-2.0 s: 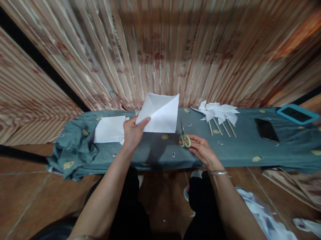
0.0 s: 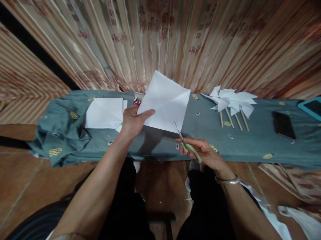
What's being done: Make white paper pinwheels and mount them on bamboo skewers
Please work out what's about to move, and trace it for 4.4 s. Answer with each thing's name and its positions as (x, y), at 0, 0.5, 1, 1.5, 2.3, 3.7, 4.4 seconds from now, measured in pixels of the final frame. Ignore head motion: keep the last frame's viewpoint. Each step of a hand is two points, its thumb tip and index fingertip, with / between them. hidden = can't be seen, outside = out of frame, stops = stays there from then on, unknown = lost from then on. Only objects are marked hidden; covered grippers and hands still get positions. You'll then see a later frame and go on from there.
creased white paper square: (165, 102) (164, 103) (164, 103) (166, 106) (165, 105) (170, 110) (170, 112)
left hand: (154, 111)/(152, 111) (154, 111)/(152, 111) (154, 111)/(151, 111) (155, 113)/(153, 111) (155, 113)/(153, 110) (159, 117)/(156, 117) (160, 118)/(157, 119)
right hand: (185, 155)/(175, 142) (183, 154)/(175, 144) (180, 154)/(175, 145) (180, 154)/(174, 145) (180, 154)/(175, 144) (180, 154)/(179, 146) (179, 153)/(181, 147)

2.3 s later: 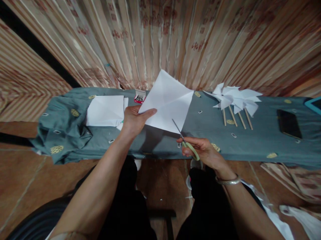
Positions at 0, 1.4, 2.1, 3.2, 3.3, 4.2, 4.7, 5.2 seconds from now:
creased white paper square: (167, 103) (171, 107) (172, 109) (173, 111) (173, 111) (173, 111) (166, 108) (180, 133)
green-handled scissors: (184, 140) (185, 141) (185, 141) (184, 140) (184, 141) (185, 141) (195, 146) (212, 127)
left hand: (157, 110)/(154, 108) (161, 114)/(157, 115) (162, 116)/(158, 117) (163, 117)/(159, 119) (162, 117)/(158, 119) (162, 118)/(159, 118) (157, 113)/(153, 114) (170, 132)/(166, 134)
right hand: (182, 152)/(177, 143) (182, 152)/(180, 145) (181, 151)/(183, 146) (179, 151)/(180, 146) (178, 151)/(181, 146) (178, 152)/(181, 148) (193, 157)/(189, 150) (201, 133)/(206, 121)

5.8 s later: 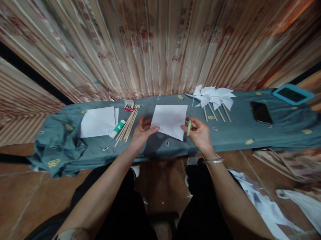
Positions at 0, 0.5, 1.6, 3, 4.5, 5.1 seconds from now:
creased white paper square: (169, 121) (160, 117) (145, 102) (151, 105) (152, 107) (153, 107)
green-handled scissors: (190, 123) (183, 122) (161, 146) (161, 144) stops
left hand: (158, 127)/(147, 115) (165, 126)/(160, 122) (147, 112)/(143, 110) (153, 116)/(149, 114) stops
right hand: (181, 126)/(184, 120) (173, 125)/(178, 119) (154, 153)/(154, 148) (154, 149)/(154, 147) stops

